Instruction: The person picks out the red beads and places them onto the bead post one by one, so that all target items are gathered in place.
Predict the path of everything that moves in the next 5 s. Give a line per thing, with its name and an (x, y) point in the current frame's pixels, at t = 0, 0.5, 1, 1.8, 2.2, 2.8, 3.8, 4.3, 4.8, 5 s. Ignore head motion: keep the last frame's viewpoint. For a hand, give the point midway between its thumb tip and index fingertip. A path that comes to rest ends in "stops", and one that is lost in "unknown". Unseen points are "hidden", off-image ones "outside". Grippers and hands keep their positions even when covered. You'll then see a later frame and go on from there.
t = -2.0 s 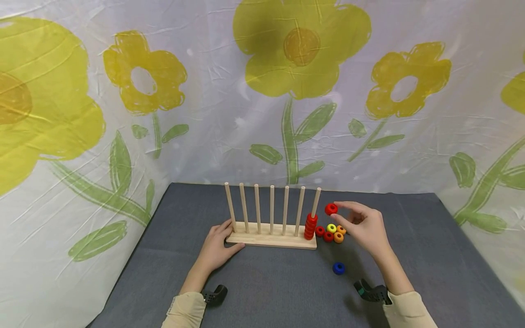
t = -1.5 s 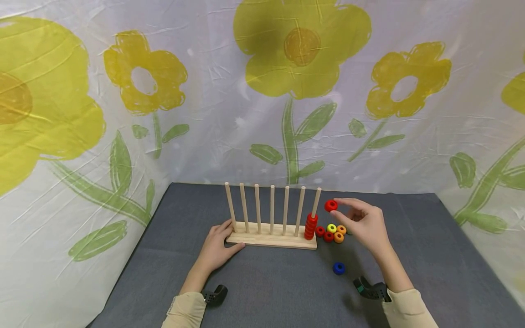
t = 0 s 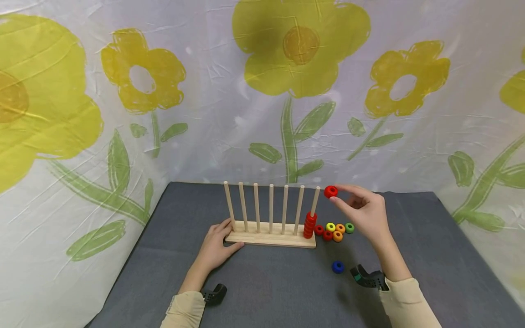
red bead: (331, 191) (328, 188) (324, 186) (322, 185) (320, 185) (319, 186) (318, 189) stops
right hand: (325, 194) (323, 190) (320, 188) (317, 186) (315, 186) (313, 186) (312, 190) stops

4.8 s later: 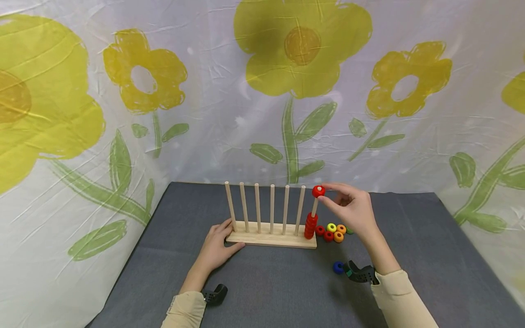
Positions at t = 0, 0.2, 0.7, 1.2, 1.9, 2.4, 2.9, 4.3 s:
red bead: (318, 191) (318, 192) (313, 213) stops
right hand: (312, 192) (312, 192) (312, 195) (316, 199) (321, 210) (324, 216) (326, 222) (326, 229)

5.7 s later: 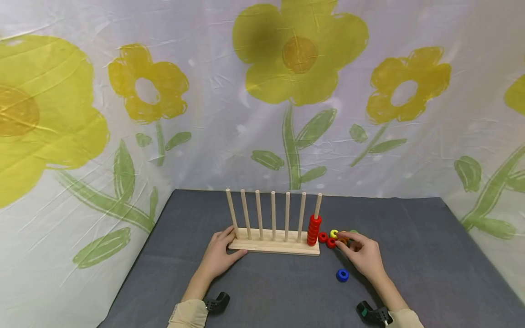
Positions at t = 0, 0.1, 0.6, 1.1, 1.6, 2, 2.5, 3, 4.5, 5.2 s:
red bead: (331, 242) (331, 242) (331, 242) (331, 242) (331, 243) (332, 242) (334, 239) (335, 238) (337, 231) (338, 227)
right hand: (329, 238) (329, 238) (325, 241) (324, 242) (324, 243) (325, 242) (326, 239) (327, 237) (330, 231) (331, 227)

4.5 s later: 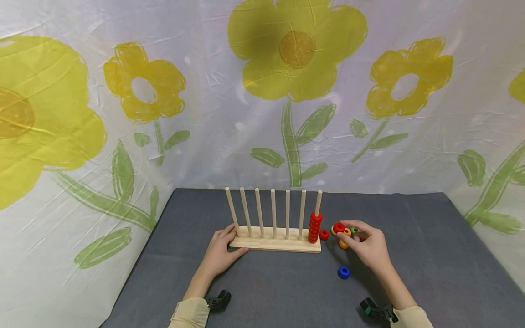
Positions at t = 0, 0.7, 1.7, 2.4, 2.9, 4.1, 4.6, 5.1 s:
red bead: (338, 228) (339, 224) (337, 215) (334, 209) (333, 206) (332, 199) (331, 196) (331, 194)
right hand: (331, 228) (332, 224) (329, 215) (327, 209) (326, 205) (325, 199) (324, 197) (324, 195)

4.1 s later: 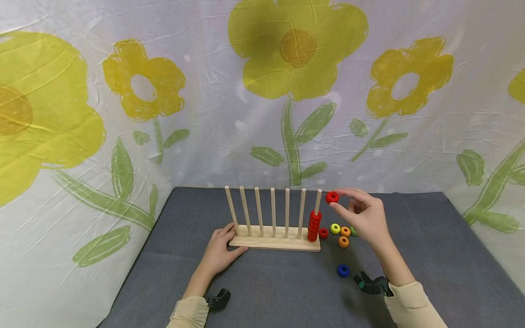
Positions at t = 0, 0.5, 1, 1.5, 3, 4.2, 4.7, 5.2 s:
red bead: (332, 198) (330, 195) (330, 193) (328, 190) (321, 189) (319, 192) (315, 209) (315, 209)
right hand: (325, 198) (324, 196) (324, 194) (322, 192) (315, 190) (312, 193) (314, 196) (314, 197)

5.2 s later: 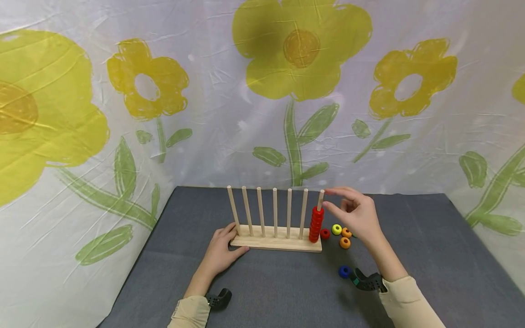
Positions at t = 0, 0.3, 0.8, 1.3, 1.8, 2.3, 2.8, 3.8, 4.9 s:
right hand: (317, 198) (319, 200) (323, 203) (326, 207) (329, 212) (329, 214) (330, 215) (322, 224) (319, 231)

